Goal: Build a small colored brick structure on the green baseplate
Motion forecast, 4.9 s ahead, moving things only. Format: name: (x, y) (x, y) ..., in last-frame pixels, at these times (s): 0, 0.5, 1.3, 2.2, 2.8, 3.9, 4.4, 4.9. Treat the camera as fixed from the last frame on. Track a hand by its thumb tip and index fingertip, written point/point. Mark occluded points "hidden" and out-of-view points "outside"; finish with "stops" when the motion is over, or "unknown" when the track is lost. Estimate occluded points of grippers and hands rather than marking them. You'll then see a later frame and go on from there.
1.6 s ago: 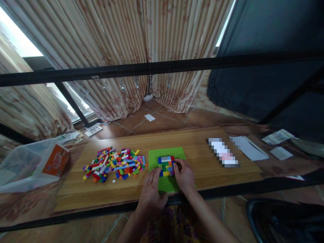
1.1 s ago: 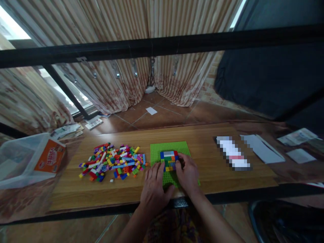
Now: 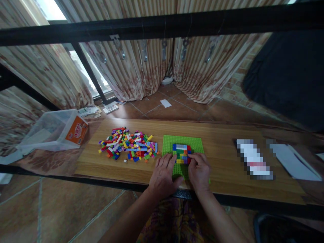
small white brick: (125, 161) (125, 161) (125, 161) (125, 161) hidden hidden hidden (109, 162)
left hand: (180, 179)/(177, 156) (180, 178)/(177, 156) (180, 178)/(177, 156) (182, 181)/(177, 157) (131, 163)/(131, 155) (109, 148)/(111, 144) (110, 160)/(111, 151) (111, 163)/(109, 157)

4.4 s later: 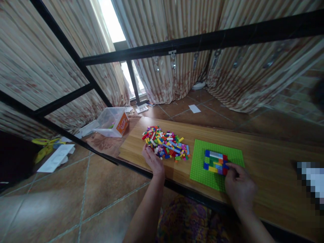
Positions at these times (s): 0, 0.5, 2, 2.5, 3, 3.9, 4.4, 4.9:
small white brick: hidden (144, 152) (208, 162) hidden hidden hidden hidden hidden
left hand: (147, 150)/(147, 143) (146, 153)/(145, 148) (213, 163)/(216, 164) (215, 162)/(216, 163) (213, 162)/(215, 163) (215, 172)/(216, 162) (213, 172)/(215, 163) (214, 172)/(215, 159)

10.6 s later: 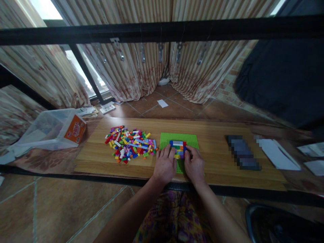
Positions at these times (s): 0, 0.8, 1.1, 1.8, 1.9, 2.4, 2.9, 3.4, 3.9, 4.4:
orange brick: (144, 159) (144, 159) (144, 159) (144, 159) (144, 159) (144, 159) hidden hidden hidden (155, 158)

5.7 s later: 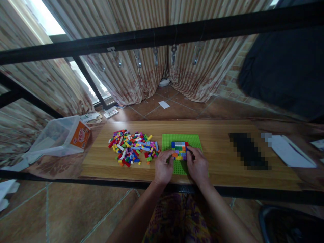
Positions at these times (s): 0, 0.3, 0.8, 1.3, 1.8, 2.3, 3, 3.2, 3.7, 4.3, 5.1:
left hand: (172, 157)/(177, 152) (172, 158)/(175, 151) (172, 158)/(176, 152) (172, 159)/(175, 152) (173, 159)/(177, 152) (179, 166)/(178, 153) (172, 170)/(172, 156) (153, 172)/(154, 160) (135, 164)/(139, 159) (137, 160)/(139, 159) (176, 159)/(176, 159)
right hand: (189, 152)/(186, 148) (185, 153)/(186, 147) (177, 153)/(187, 143) (176, 152)/(188, 143) (190, 152)/(189, 146) (192, 153)/(188, 148) (191, 155)/(188, 148) (191, 155)/(188, 149) (191, 155)/(187, 148) (191, 154)/(187, 148) (180, 161)/(177, 156)

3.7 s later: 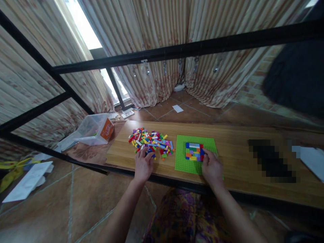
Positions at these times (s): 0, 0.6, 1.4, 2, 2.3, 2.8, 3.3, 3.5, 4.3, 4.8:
left hand: (151, 158)/(155, 154) (154, 154)/(156, 153) (190, 157)/(191, 158) (182, 156)/(185, 156) (184, 156)/(187, 157) (186, 155)/(187, 159) (185, 154)/(185, 161) (186, 151)/(185, 160) (189, 154)/(187, 158) (168, 160)/(172, 160)
right hand: (206, 155)/(202, 150) (206, 155)/(202, 149) (195, 160)/(192, 155) (193, 159)/(192, 158) (192, 158)/(192, 158) (191, 156)/(192, 158) (198, 154)/(197, 154) (214, 156)/(212, 155) (211, 159)/(208, 158) (209, 161)/(207, 160)

